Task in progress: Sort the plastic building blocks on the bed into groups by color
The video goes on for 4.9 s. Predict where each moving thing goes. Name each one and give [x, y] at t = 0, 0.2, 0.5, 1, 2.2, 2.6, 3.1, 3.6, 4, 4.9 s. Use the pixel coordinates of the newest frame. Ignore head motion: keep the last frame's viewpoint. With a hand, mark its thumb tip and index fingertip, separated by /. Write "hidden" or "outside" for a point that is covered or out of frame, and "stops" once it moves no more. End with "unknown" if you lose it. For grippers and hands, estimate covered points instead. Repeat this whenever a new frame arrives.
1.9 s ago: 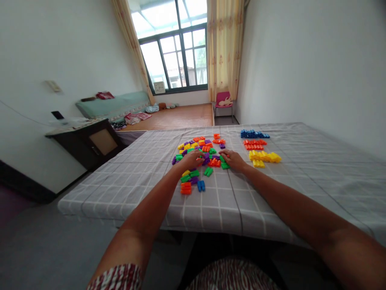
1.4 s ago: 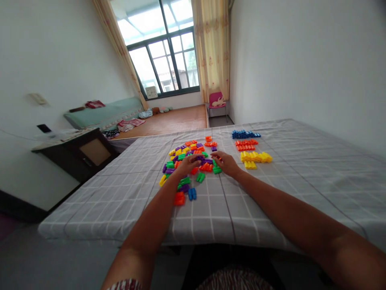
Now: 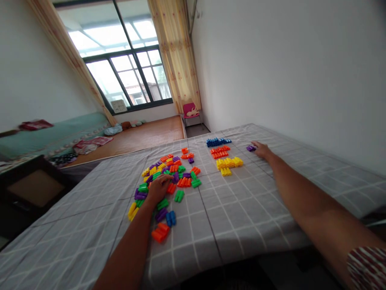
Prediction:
purple block: hidden hidden hidden hidden hidden [178, 172] [187, 171] [257, 146] [253, 147] [255, 149]
left hand: [170, 180]/[174, 179] [170, 180]/[174, 179] [167, 176]/[171, 175] [153, 174]/[156, 172] [169, 181]/[176, 175] [177, 173]/[181, 168] [178, 174]/[182, 164] [129, 174]/[128, 172] [131, 179]/[131, 176] [164, 173]/[169, 170]
right hand: [253, 148]/[251, 143] [248, 150]/[250, 146] [247, 152]/[248, 147] [249, 146]/[251, 142] [253, 146]/[251, 142] [237, 143]/[235, 139] [190, 174]/[185, 166] [256, 145]/[259, 145] [256, 147]/[258, 147] [262, 143]/[260, 142]

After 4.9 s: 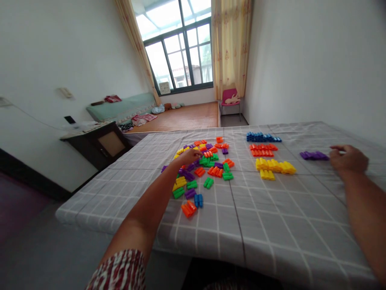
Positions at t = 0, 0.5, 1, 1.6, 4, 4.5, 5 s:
purple block: hidden hidden [195, 140] [229, 144] [327, 157] stops
left hand: [196, 155]/[201, 153] [187, 147]/[188, 145] [197, 142]/[196, 138] [233, 149]/[227, 142] [174, 167]/[174, 161] [192, 170]/[193, 168] [196, 162]/[200, 154]
right hand: [333, 150]/[330, 148] [334, 151]/[331, 148] [330, 141]/[326, 137] [273, 144]/[272, 138] unknown

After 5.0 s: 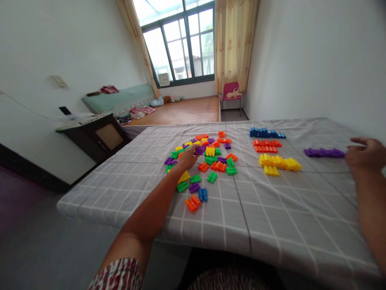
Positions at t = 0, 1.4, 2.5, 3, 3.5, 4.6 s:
purple block: [200, 150] [211, 152] [323, 161] [316, 154] hidden [308, 156]
left hand: [199, 156]/[203, 148] [196, 158]/[202, 157] [190, 154]/[194, 154] [190, 155]/[195, 154] [185, 152]/[189, 151] [183, 154]/[188, 153]

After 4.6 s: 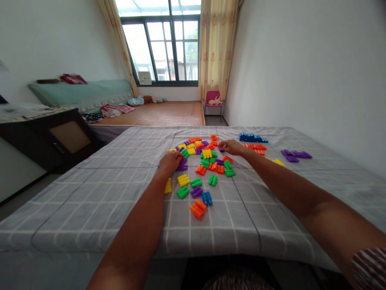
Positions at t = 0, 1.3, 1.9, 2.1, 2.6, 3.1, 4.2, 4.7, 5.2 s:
orange block: [221, 148] [269, 142] [266, 146] stops
orange block: hidden [218, 143] [218, 143] [218, 143] [218, 143] [242, 135] hidden hidden hidden
orange block: [214, 138] [214, 138] [214, 138] [214, 138] [214, 138] [214, 138] [213, 137] [223, 141] [228, 139]
left hand: [179, 157]/[182, 156] [180, 157]/[183, 157] [179, 157]/[182, 156] [179, 157]/[183, 157] [173, 153]/[179, 151] [172, 153]/[177, 151] [173, 152]/[175, 151] [170, 152]/[173, 151] [170, 152]/[172, 152]
right hand: [222, 149]/[217, 148] [267, 141]/[271, 143] [266, 143]/[270, 146] [259, 137]/[261, 138] [220, 144]/[220, 141] [241, 139]/[240, 134] [216, 139]/[214, 134] [223, 141]/[224, 139] [229, 143]/[227, 139]

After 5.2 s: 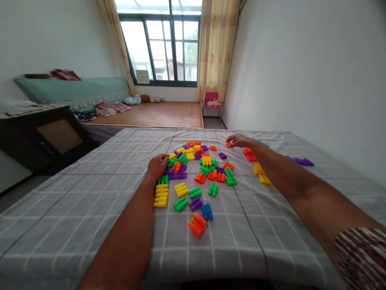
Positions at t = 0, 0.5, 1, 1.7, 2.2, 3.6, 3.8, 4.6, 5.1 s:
orange block: [229, 144] [260, 148] hidden hidden hidden hidden hidden hidden hidden
orange block: hidden hidden hidden [200, 152] [214, 151] hidden hidden hidden hidden
left hand: [167, 158]/[170, 156] [175, 160]/[176, 158] [173, 156]/[175, 156] [174, 161]/[176, 160] [174, 161]/[176, 160] [171, 157]/[173, 158] [168, 153]/[172, 155] stops
right hand: [230, 148]/[228, 144] [261, 151]/[257, 148] [256, 150]/[250, 146] [201, 150]/[198, 149] [218, 148]/[216, 147] unknown

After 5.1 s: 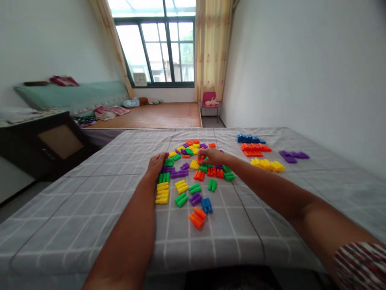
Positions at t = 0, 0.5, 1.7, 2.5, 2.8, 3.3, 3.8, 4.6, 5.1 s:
orange block: [201, 160] [269, 137] [267, 147] [267, 147] [267, 147] [267, 147] [267, 147] hidden hidden
orange block: hidden hidden [202, 152] [217, 155] [222, 153] [252, 149] hidden hidden hidden
left hand: [167, 152]/[169, 155] [168, 154]/[169, 156] [170, 155]/[173, 157] [172, 155]/[173, 157] [172, 155]/[173, 158] [173, 156]/[173, 158] stops
right hand: [202, 163]/[199, 159] [269, 140]/[266, 136] [203, 155]/[199, 153] [220, 156]/[214, 153] [223, 156]/[218, 151] [250, 153]/[249, 148] [240, 153]/[235, 151] unknown

